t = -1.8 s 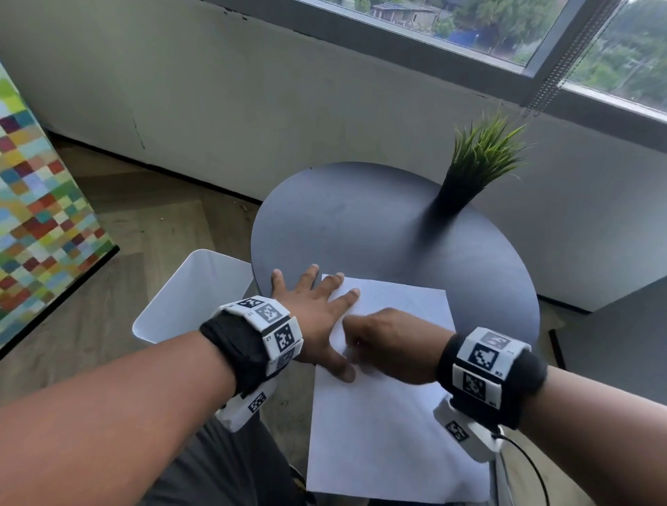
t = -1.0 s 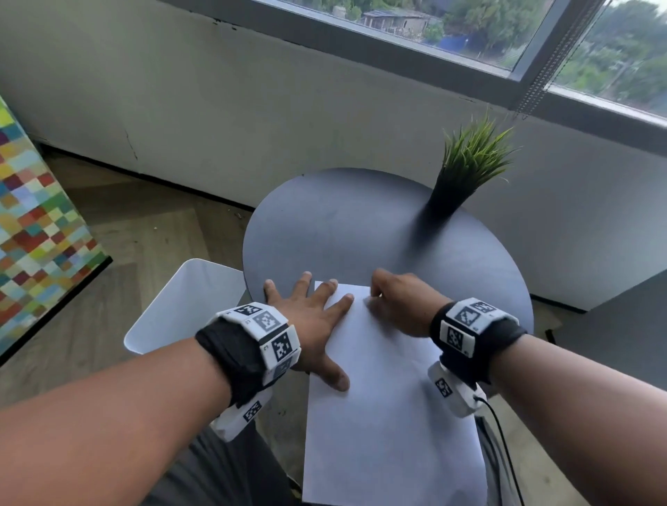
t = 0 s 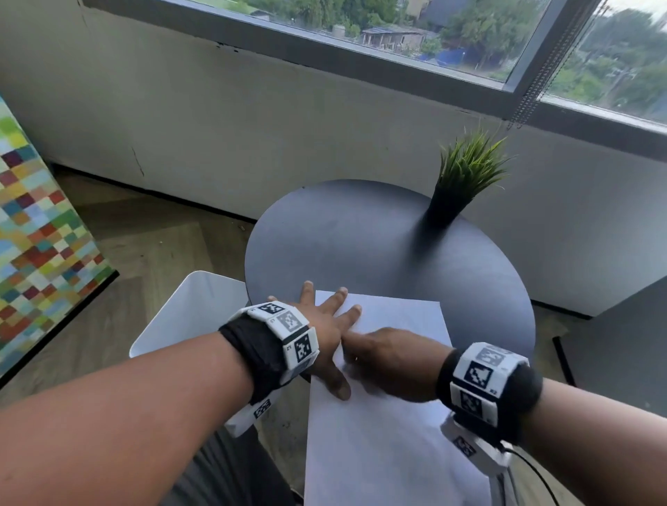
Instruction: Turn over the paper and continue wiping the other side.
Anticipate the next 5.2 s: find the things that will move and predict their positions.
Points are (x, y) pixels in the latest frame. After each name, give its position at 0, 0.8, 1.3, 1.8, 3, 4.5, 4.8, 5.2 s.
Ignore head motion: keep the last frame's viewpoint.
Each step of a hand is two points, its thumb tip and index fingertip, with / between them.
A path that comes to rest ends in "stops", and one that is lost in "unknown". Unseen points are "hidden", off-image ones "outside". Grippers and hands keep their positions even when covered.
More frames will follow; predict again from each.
left hand: (350, 398)/(358, 306) (347, 397)/(359, 307) (361, 389)/(360, 308) (367, 378)/(363, 304) (365, 388)/(367, 307) (383, 387)/(369, 308) (380, 390)/(376, 311) (380, 391)/(375, 309)
right hand: (362, 374)/(351, 358) (370, 340)/(369, 332) (383, 325)/(386, 322) (374, 327)/(380, 325) (364, 342)/(359, 332) (396, 326)/(403, 325) (380, 354)/(377, 335) (391, 336)/(393, 328)

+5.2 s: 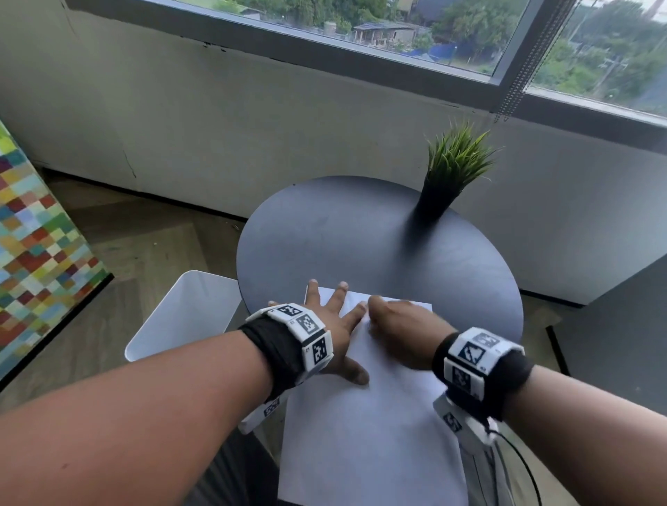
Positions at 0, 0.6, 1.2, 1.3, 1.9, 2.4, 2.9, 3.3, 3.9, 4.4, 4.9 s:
white sheet of paper: (371, 394) (373, 394) (371, 395) (373, 394) (371, 393) (371, 395) (373, 396) (372, 397) (373, 398) (369, 396) (344, 388)
small white eraser: hidden hidden hidden hidden (399, 309) hidden hidden hidden hidden (415, 337) (401, 330)
left hand: (371, 381)/(365, 302) (370, 383)/(365, 304) (369, 384)/(364, 302) (370, 384)/(363, 302) (368, 385)/(365, 302) (366, 385)/(374, 304) (365, 390)/(373, 305) (366, 390)/(379, 305) (364, 392)/(382, 309) (363, 392)/(383, 310) (382, 393)/(382, 326)
right hand: (380, 328)/(383, 320) (367, 336)/(369, 324) (391, 314)/(401, 312) (382, 335)/(381, 331) (404, 310)/(403, 308) (403, 321)/(408, 318) (384, 348)/(376, 334) (389, 331)/(392, 324) (387, 365)/(380, 354) (414, 334)/(418, 330) (400, 326)/(406, 323)

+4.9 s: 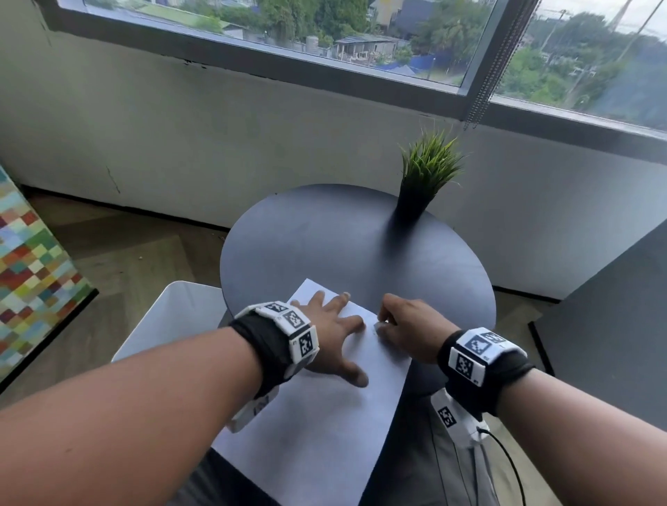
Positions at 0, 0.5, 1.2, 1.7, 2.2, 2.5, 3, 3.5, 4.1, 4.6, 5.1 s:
white sheet of paper: (326, 385) (325, 385) (326, 386) (303, 369) (300, 320) (300, 319) (300, 319) (300, 320) (302, 353) (301, 355) (304, 360)
small white eraser: (379, 327) hidden hidden (384, 335) (365, 358) hidden hidden hidden hidden hidden hidden
left hand: (362, 387)/(362, 325) (355, 392)/(363, 316) (351, 392)/(363, 316) (330, 382)/(371, 328) (352, 387)/(368, 319) (350, 389)/(377, 321) (351, 389)/(381, 322) (350, 389)/(376, 318) (343, 387)/(367, 315) (346, 390)/(369, 313) (364, 388)/(366, 309)
right hand: (378, 323)/(384, 320) (361, 362)/(366, 353) (365, 368)/(365, 354) (383, 333)/(385, 328) (368, 361)/(369, 354) (378, 350)/(379, 344) (389, 345)/(387, 340) (366, 373)/(366, 369) (381, 350)/(380, 342) (356, 359)/(357, 348) (367, 353)/(365, 342)

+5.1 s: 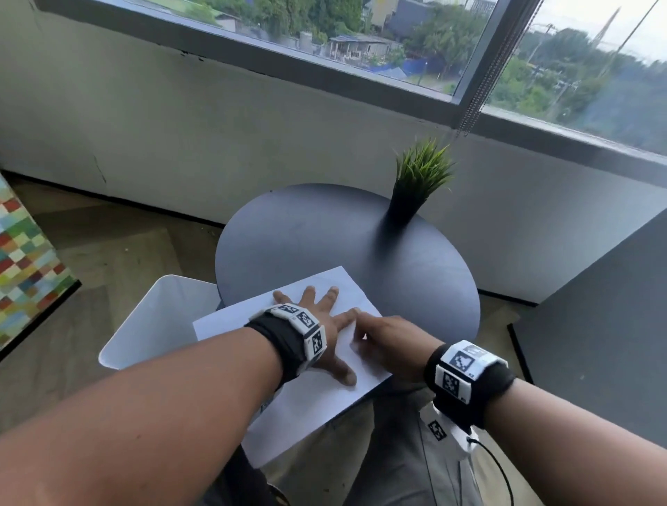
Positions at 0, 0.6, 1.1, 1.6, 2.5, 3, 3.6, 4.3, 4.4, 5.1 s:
white sheet of paper: (298, 356) (324, 367) (330, 367) (334, 366) (351, 364) (355, 356) (362, 343) stops
left hand: (357, 383)/(359, 308) (331, 380)/(351, 303) (337, 379)/(354, 303) (339, 380)/(355, 302) (326, 372)/(333, 292) (334, 366)/(332, 287) (326, 356)/(322, 287) stops
right hand: (360, 350)/(358, 339) (370, 323)/(376, 319) (353, 355)/(354, 349) (372, 308)/(379, 306) (337, 328)/(339, 322) (368, 315)/(374, 313) (381, 302)/(388, 301) (330, 332)/(332, 325) (327, 318)/(331, 310) (333, 296)/(340, 296)

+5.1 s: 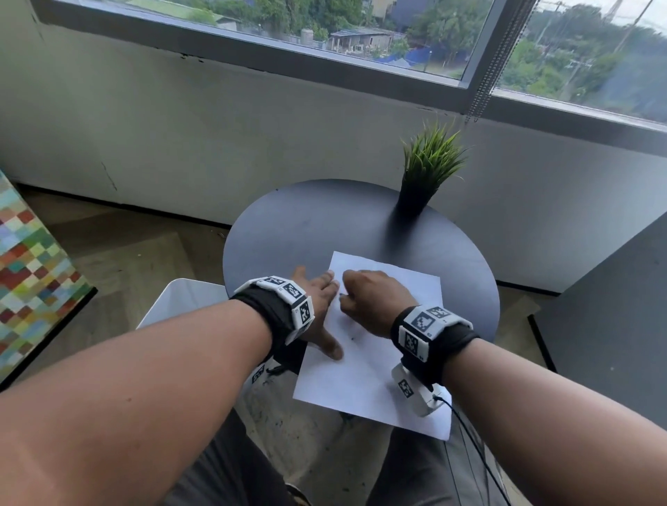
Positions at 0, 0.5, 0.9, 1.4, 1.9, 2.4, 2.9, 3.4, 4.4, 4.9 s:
white sheet of paper: (379, 339) (379, 339) (378, 339) (378, 341) (372, 330) (376, 322) (375, 321) (376, 320) (374, 313) (318, 343)
small white eraser: hidden (350, 292) (357, 297) (391, 310) (424, 323) (421, 329) (418, 335) (429, 322) (445, 303) (585, 337)
left hand: (342, 356)/(338, 284) (343, 357)/(337, 282) (342, 356)/(337, 282) (339, 359)/(352, 290) (334, 349)/(343, 283) (348, 377)/(356, 295) (349, 377)/(366, 300) (351, 376)/(373, 307) (333, 354)/(336, 306) (269, 320)/(261, 329)
right hand: (344, 294)/(351, 294) (353, 290)/(361, 282) (361, 295)/(366, 291) (365, 343)/(353, 342) (403, 314)/(405, 311) (379, 359)/(373, 354) (405, 327)/(411, 321) (383, 337)/(379, 330) (436, 305)/(436, 301) (389, 372)/(380, 334)

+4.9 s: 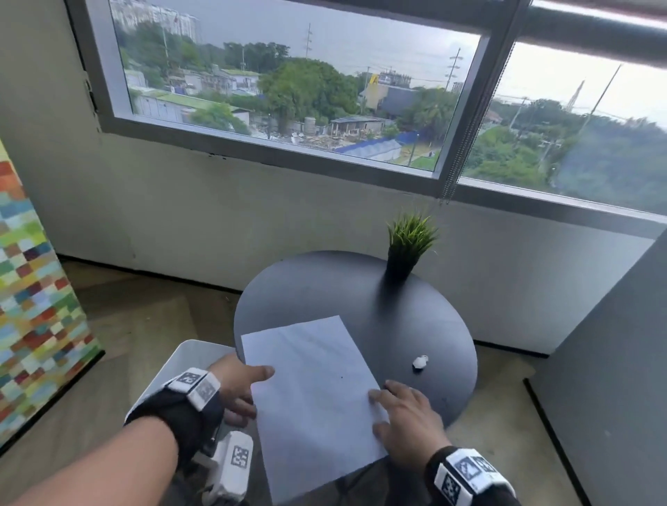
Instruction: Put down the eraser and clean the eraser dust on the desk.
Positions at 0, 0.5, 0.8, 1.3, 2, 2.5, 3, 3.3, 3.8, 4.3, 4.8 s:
white sheet of paper: (314, 396) (314, 348) (355, 282) (342, 305) (336, 300) (346, 279) stops
small white eraser: (420, 362) (420, 362) (420, 362) (420, 355) (420, 352) (402, 288) (405, 297) stops
left hand: (272, 375)/(265, 384) (289, 317)/(295, 317) (309, 271)/(308, 269) (291, 307)/(297, 312) (299, 293)/(303, 292) (319, 275)/(322, 276) (341, 318)/(327, 311) (363, 354)/(353, 353) (344, 331)/(330, 304) (337, 331)/(334, 318) (349, 347)/(351, 330)
right hand: (376, 423)/(368, 388) (379, 367)/(384, 351) (398, 311)/(400, 314) (393, 314)/(385, 322) (424, 365)/(417, 361) (404, 295)/(402, 293) (386, 356)/(394, 325) (402, 344)/(404, 324) (386, 336)/(399, 332) (399, 336)/(412, 330) (386, 362)/(394, 339)

